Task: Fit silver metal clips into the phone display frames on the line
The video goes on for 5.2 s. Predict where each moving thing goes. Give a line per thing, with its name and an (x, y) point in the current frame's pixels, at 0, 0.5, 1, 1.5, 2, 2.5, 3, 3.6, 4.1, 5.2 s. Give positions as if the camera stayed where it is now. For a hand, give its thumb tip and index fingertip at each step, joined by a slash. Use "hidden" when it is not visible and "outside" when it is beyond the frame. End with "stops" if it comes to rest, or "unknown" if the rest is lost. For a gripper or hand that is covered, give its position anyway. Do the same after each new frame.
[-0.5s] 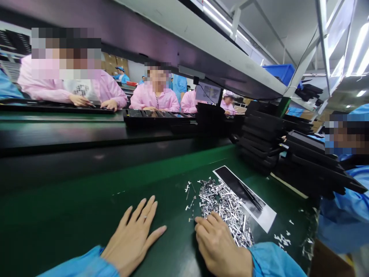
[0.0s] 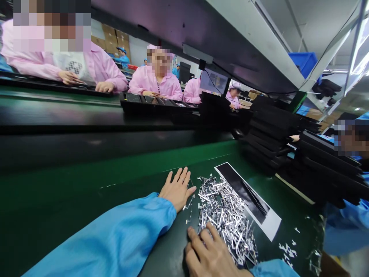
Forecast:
pile of silver metal clips: (226, 215) (215, 215) (222, 218) (226, 224) (225, 227) (225, 221) (226, 221) (217, 212) (218, 212) (232, 220)
right hand: (193, 257)/(187, 250) (224, 211)/(216, 212) (243, 193)/(245, 193) (238, 193)/(229, 189) (231, 194)/(225, 193) (233, 190)/(228, 187) (239, 187)/(235, 186) (240, 181)/(239, 187) (241, 194)/(238, 195) (241, 206)/(229, 195)

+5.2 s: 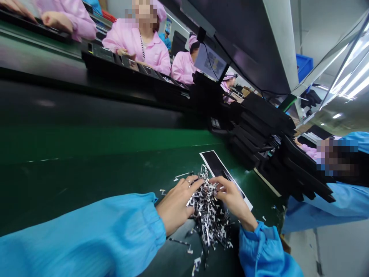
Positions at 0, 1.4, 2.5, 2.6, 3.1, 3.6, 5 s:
pile of silver metal clips: (208, 209) (197, 203) (194, 197) (194, 197) (200, 212) (195, 205) (195, 206)
left hand: (187, 206)/(204, 181) (232, 254)/(225, 253) (227, 242)/(222, 242) (225, 238)/(221, 241) (204, 187)/(207, 180) (176, 188)/(182, 177) (185, 177)/(182, 176)
right hand: (219, 196)/(208, 185) (224, 179)/(217, 178) (218, 173)/(214, 180) (218, 173)/(214, 180) (218, 178)/(212, 178) (213, 180)/(205, 172) (207, 171)/(202, 173)

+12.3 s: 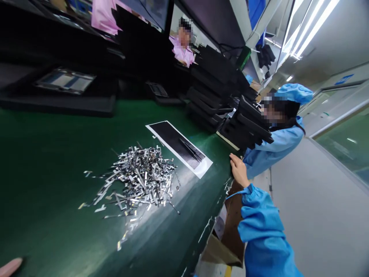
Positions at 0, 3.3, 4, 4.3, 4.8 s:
right hand: (229, 161)/(230, 156) (148, 177)/(142, 180) (157, 164)/(155, 173) (170, 152)/(158, 155) (159, 163)/(156, 175)

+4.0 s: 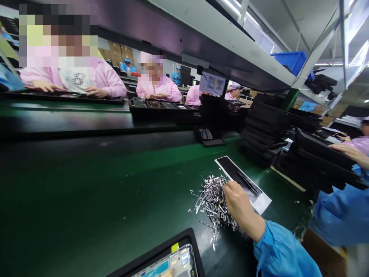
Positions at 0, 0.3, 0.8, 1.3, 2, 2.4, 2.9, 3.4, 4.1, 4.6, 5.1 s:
single silver metal clip: hidden hidden (231, 196) (229, 193) (221, 196) (214, 192) (212, 194) (215, 199) (223, 202) (121, 257) (160, 263)
right hand: (225, 190)/(224, 197) (237, 181)/(229, 183) (227, 189)/(225, 199) (227, 189)/(226, 197) (224, 191)/(224, 199) (220, 192)/(221, 200) (215, 196)/(214, 203) (217, 196)/(217, 202) (225, 197)/(225, 203) unknown

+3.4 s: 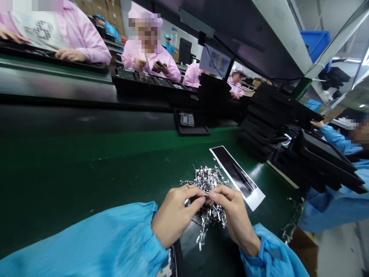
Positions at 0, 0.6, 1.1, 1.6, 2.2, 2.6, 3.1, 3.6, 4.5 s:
single silver metal clip: (207, 195) (217, 203) (80, 262) outside (150, 263) (151, 259) stops
left hand: (206, 197)/(210, 203) (219, 204)/(217, 212) (80, 259)/(74, 267) (115, 276)/outside (143, 250)/(144, 271) (141, 251)/(144, 271) (144, 253)/(140, 275) (142, 255)/outside (129, 272)/(146, 266)
right hand: (210, 193)/(208, 200) (219, 197)/(219, 203) unknown

